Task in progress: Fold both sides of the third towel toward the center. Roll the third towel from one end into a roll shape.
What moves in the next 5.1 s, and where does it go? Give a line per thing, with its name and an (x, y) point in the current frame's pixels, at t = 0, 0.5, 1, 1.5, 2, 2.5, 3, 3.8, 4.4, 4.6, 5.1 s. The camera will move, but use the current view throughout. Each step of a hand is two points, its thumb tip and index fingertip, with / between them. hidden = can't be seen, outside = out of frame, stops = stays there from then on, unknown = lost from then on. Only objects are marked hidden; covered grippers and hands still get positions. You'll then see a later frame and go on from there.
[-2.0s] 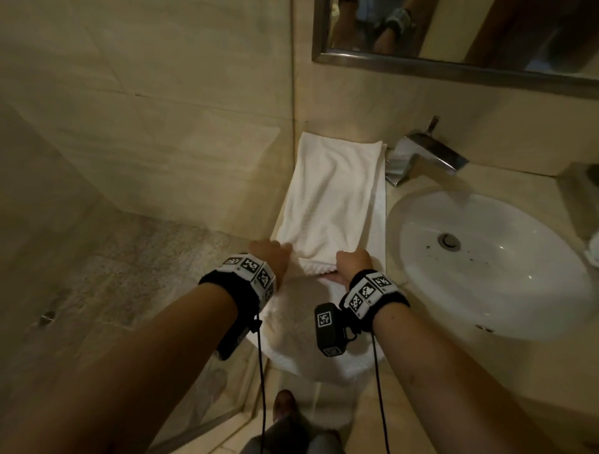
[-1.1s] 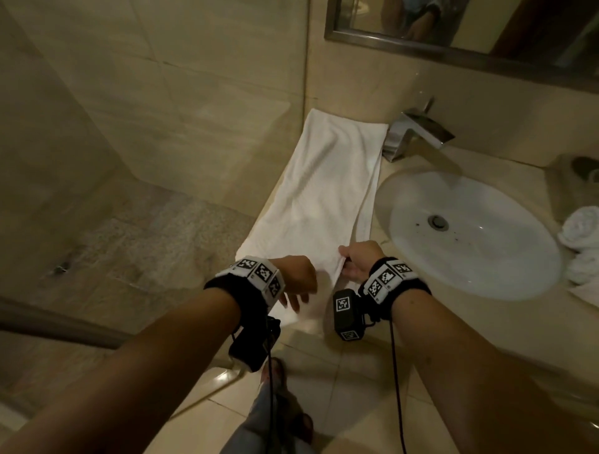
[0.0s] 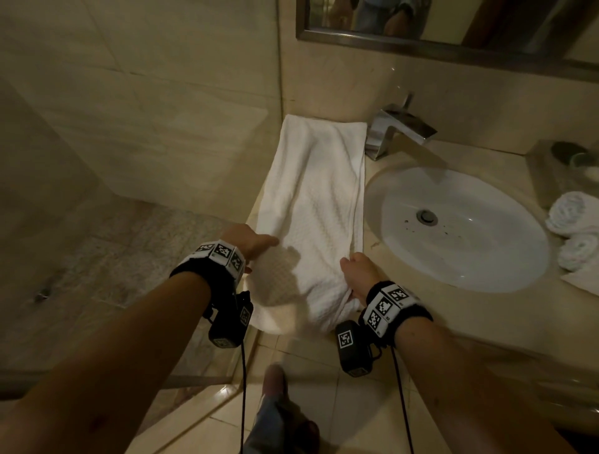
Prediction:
white textured towel: (311, 225) (309, 228) (308, 229) (307, 231) (308, 238) (304, 242) (309, 230) (312, 215) (313, 198) (313, 198) (315, 188)
left hand: (276, 240)/(258, 250) (260, 254)/(244, 256) (245, 256)/(238, 250) (254, 256)/(238, 259) (244, 277)/(247, 282) (240, 266)/(232, 272) (261, 223)/(249, 224) (281, 159)/(266, 169) (290, 128)/(277, 132) (291, 123)/(282, 125) (289, 112)/(286, 114)
right hand: (341, 259)/(342, 258) (345, 253)/(346, 265) (365, 260)/(368, 264) (346, 269)/(355, 279) (352, 296)/(355, 298) (354, 279)/(358, 289) (348, 236)/(358, 249) (353, 168)/(360, 179) (354, 138)/(368, 133) (352, 134)/(358, 140) (354, 134)/(368, 133)

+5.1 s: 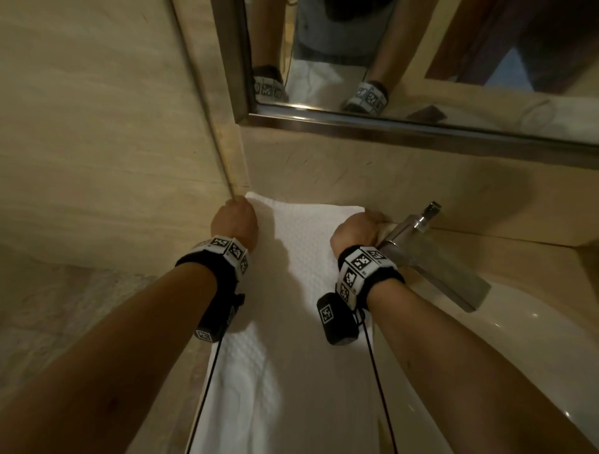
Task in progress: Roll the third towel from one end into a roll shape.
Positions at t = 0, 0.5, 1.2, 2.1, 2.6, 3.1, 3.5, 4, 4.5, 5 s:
white textured towel: (295, 332) (297, 354) outside outside outside outside outside outside outside outside
left hand: (244, 212)/(239, 210) (290, 242)/(282, 213) outside/(240, 439) outside outside outside outside outside outside outside
right hand: (344, 234)/(363, 226) (331, 257)/(341, 245) outside outside outside outside outside outside outside outside

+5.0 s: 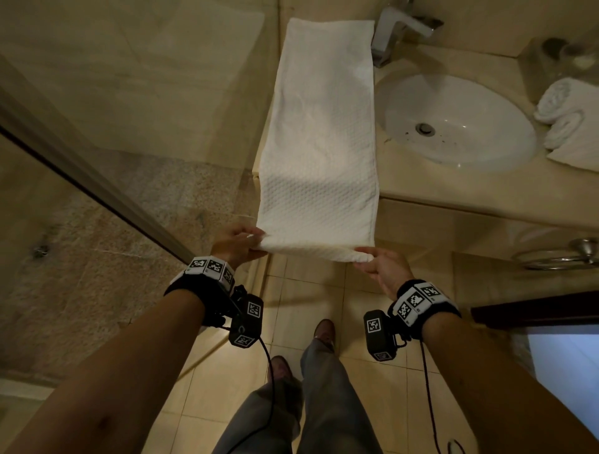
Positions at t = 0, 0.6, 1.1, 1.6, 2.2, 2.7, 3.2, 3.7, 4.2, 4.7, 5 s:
white textured towel: (320, 150) (322, 143) (323, 138) (323, 130) (324, 124) (325, 115) (326, 110) (328, 109) (329, 94) stops
left hand: (264, 239)/(262, 236) (269, 223)/(261, 229) (268, 231)/(276, 216) (271, 195)/(267, 207) (266, 210)/(273, 190) (271, 172)/(265, 180) (281, 162)/(265, 172) (276, 146)/(254, 161) (311, 170)/(311, 146) (303, 176)/(305, 146) (318, 159)/(316, 135)
right hand: (358, 270)/(353, 252) (360, 235)/(367, 236) (371, 250)/(358, 226) (365, 206)/(363, 215) (364, 200)/(365, 192) (370, 184)/(369, 185) (356, 177)/(369, 151) (341, 180)/(335, 155) (322, 171)/(331, 142) (319, 159)/(325, 145) (321, 156)/(330, 134)

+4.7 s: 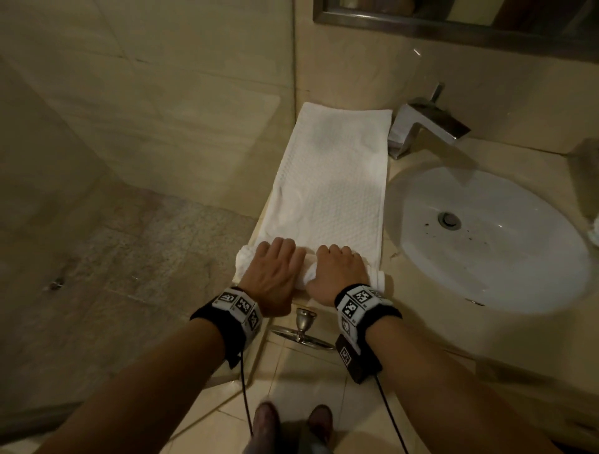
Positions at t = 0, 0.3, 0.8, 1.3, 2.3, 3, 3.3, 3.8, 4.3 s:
white textured towel: (326, 201) (326, 198) (323, 186) (329, 179) (333, 160) (334, 157) (333, 157) (333, 166) (334, 166)
left hand: (285, 298)/(293, 259) (308, 274)/(310, 243) (308, 280)/(315, 233) (320, 253)/(319, 227) (324, 217)/(325, 195) (339, 216)/(328, 184) (334, 214)/(329, 188) (322, 215)/(325, 191) (320, 213)/(323, 191)
right hand: (308, 276)/(319, 255) (309, 275)/(325, 246) (308, 252)/(316, 245) (323, 253)/(325, 220) (328, 216)/(330, 204) (329, 202)/(335, 191) (334, 223)/(334, 184) (324, 213)/(330, 200) (321, 211)/(328, 191)

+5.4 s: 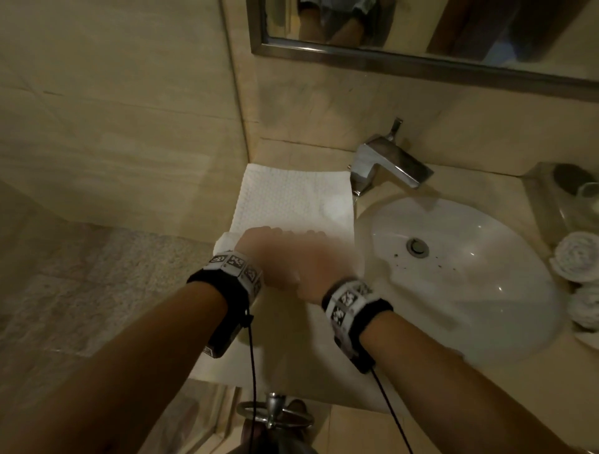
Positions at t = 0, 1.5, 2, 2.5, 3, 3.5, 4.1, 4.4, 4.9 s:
white textured towel: (294, 223) (291, 235) (293, 236) (291, 234) (293, 233) (290, 245) (284, 256) stops
left hand: (297, 279)/(290, 245) (285, 288)/(289, 240) (296, 284)/(289, 244) (298, 277)/(293, 233) (293, 270)/(294, 228) (299, 274)/(297, 237) (310, 281)/(290, 242) (297, 281)/(289, 248) (283, 291)/(286, 240)
right hand: (299, 282)/(296, 242) (300, 300)/(296, 250) (294, 285)/(298, 249) (297, 278)/(297, 236) (302, 273)/(301, 232) (297, 275)/(299, 244) (310, 283)/(304, 266) (296, 243)/(299, 231) (320, 231)/(325, 225)

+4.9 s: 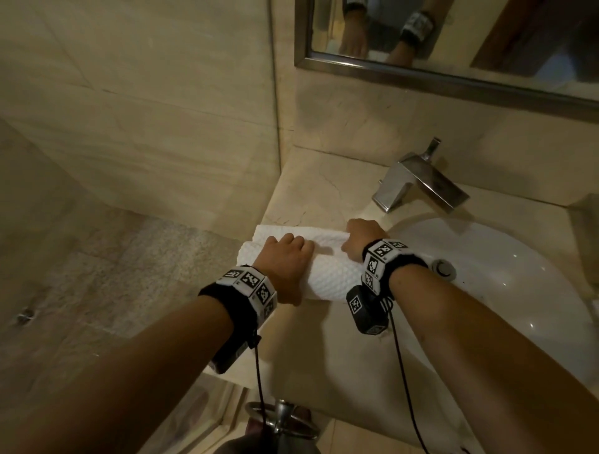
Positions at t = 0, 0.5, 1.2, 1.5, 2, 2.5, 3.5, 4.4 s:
white textured towel: (309, 267) (310, 270) (306, 269) (309, 263) (309, 256) (306, 254) (316, 241) (315, 243)
left hand: (302, 301)/(310, 250) (316, 300)/(312, 257) (294, 293)/(302, 248) (294, 289)/(301, 244) (280, 272)/(294, 232) (275, 271)/(283, 227) (285, 216)/(274, 217) (270, 211)/(257, 226)
right hand: (344, 245)/(349, 239) (319, 250)/(309, 230) (321, 296)/(319, 250) (320, 291)/(322, 246) (316, 281)/(324, 241) (331, 289)/(329, 240) (328, 249)/(360, 231) (349, 219)/(352, 237)

